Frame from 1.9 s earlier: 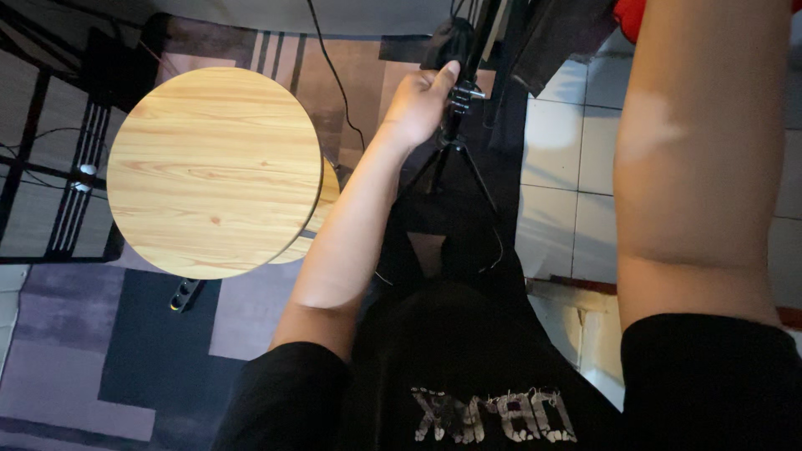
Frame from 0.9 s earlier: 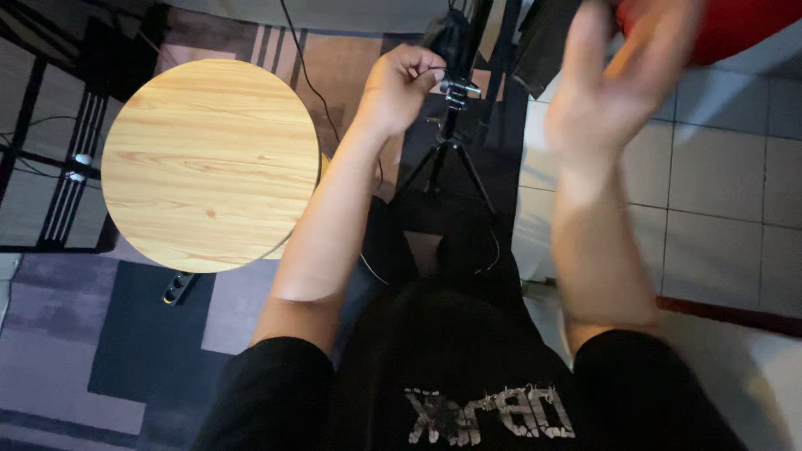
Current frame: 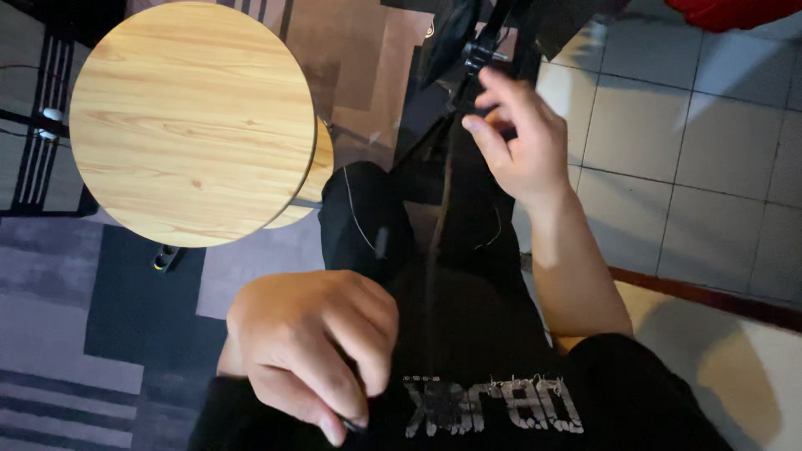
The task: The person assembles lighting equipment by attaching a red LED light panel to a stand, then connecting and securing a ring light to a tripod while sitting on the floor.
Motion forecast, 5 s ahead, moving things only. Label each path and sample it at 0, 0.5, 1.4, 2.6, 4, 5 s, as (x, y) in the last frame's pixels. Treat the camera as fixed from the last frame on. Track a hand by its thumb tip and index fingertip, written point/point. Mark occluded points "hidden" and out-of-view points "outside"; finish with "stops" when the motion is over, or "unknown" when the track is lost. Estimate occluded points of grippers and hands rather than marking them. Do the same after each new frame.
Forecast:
thin black cable: (439, 238) (550, 314) (447, 213) hidden hidden hidden
left hand: outside/(345, 437) (333, 360)/(330, 352) (388, 218)/(363, 186) (395, 265)/(390, 219) outside (473, 24)/(462, 44)
right hand: (465, 119)/(484, 68) (588, 137)/(593, 97) (404, 204)/(420, 213) (400, 236)/(396, 228) unknown

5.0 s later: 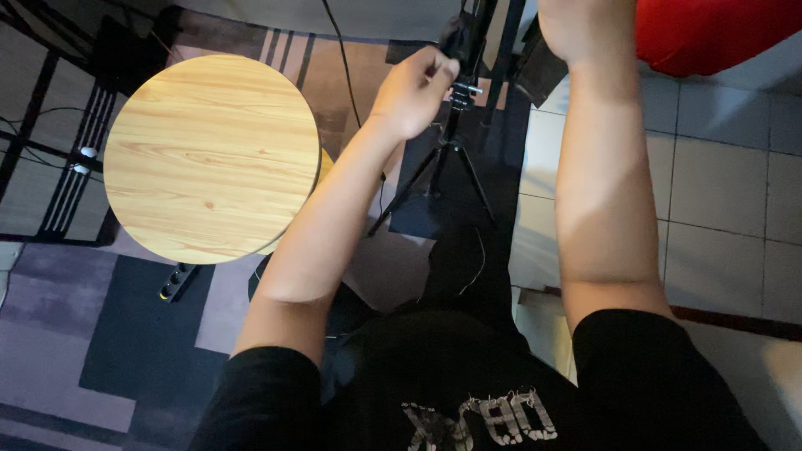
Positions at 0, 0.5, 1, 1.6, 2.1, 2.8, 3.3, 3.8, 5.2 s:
small black device with cord: (454, 35) (454, 35) hidden hidden (424, 116) (392, 116) (428, 129) hidden (405, 175)
left hand: (453, 65)/(445, 82) (453, 62)/(443, 89) (453, 63)/(456, 88) (450, 65)/(451, 90) (445, 57)/(459, 55) (432, 59)/(448, 51) (452, 67)/(443, 72) (455, 49)/(461, 46) (430, 98)/(440, 89)

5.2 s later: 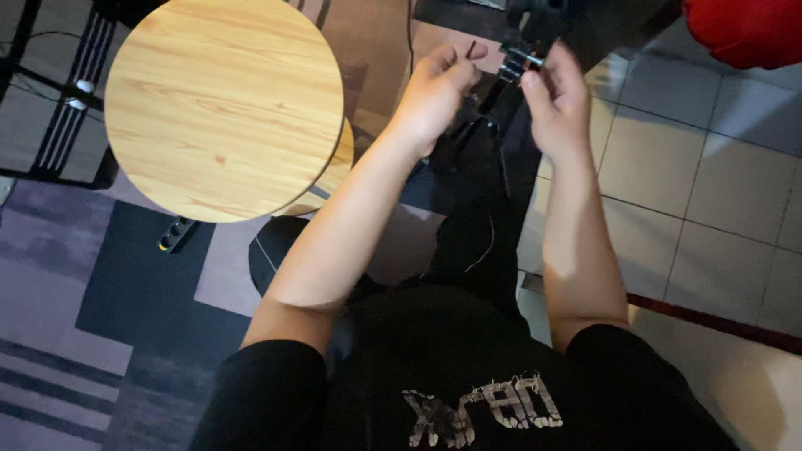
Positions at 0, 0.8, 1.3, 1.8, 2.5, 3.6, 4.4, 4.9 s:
small black device with cord: (439, 150) (466, 88) (422, 169) (444, 130) (417, 117) (400, 238) (428, 135) (463, 110)
left hand: (477, 67)/(489, 58) (488, 41)/(492, 43) (498, 29)/(490, 65) (496, 44)/(494, 57) (439, 125)/(438, 120) (437, 146)/(437, 160) (513, 49)/(516, 37) (504, 21)/(486, 71)
right hand: (527, 74)/(558, 27) (535, 78)/(554, 60) (540, 58)/(535, 66) (538, 64)/(539, 64) (496, 93)/(539, 34) (540, 60)/(549, 50) (554, 66)/(560, 57) (546, 67)/(549, 58)

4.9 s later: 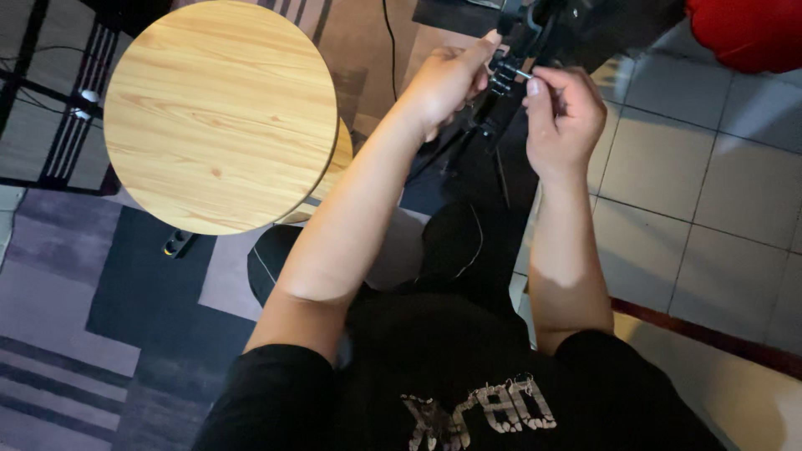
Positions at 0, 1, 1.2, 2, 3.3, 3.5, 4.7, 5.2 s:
black tripod stand: (497, 90) (499, 95) (500, 92) (500, 86) hidden (491, 110) (451, 107) (445, 94)
small black device with cord: (454, 125) (453, 125) (455, 127) (465, 82) (339, 305) (339, 324) (338, 335) (335, 338)
left hand: (493, 38)/(477, 86) (497, 70)/(495, 70) (495, 74)/(498, 59) (489, 75)/(481, 57) (362, 297)/(344, 277) (359, 315)/(342, 297) (357, 330)/(346, 313) (350, 330)/(341, 317)
right hand: (537, 82)/(539, 73) (520, 42)/outside (521, 36)/(547, 2) (518, 37)/outside unknown

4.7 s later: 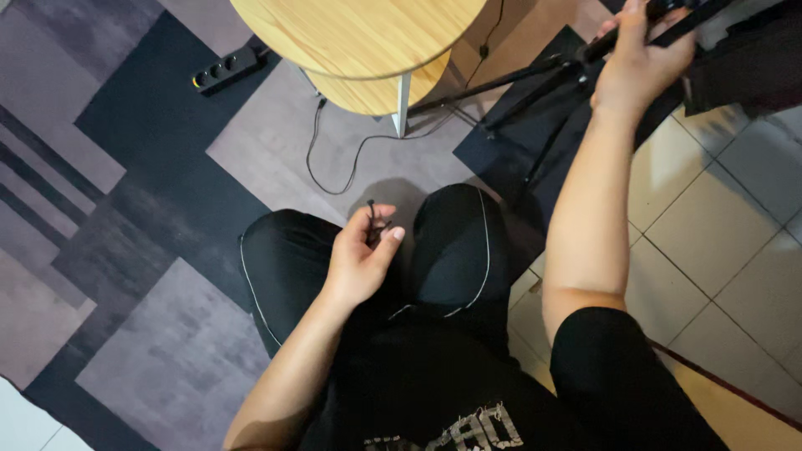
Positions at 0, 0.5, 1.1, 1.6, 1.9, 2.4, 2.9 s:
black tripod stand: (608, 48) (606, 32) (615, 28) (607, 53) (603, 77) (570, 25) (570, 25)
small black device with cord: (375, 231) (369, 232) (351, 213) (339, 177) (341, 184) (324, 163) (295, 140)
left hand: (398, 234)/(392, 213) (390, 231)/(384, 214) (375, 214)/(370, 200) (360, 175)/(356, 165) (357, 174)/(354, 165) (374, 185)/(371, 173) (231, 105)/(221, 78)
right hand: (638, 2)/(652, 7) (590, 32)/(596, 35) (511, 129)/(567, 115) (556, 92)/(584, 78) (558, 109)/(603, 95) (332, 180)/(331, 154) (321, 172)/(328, 160)

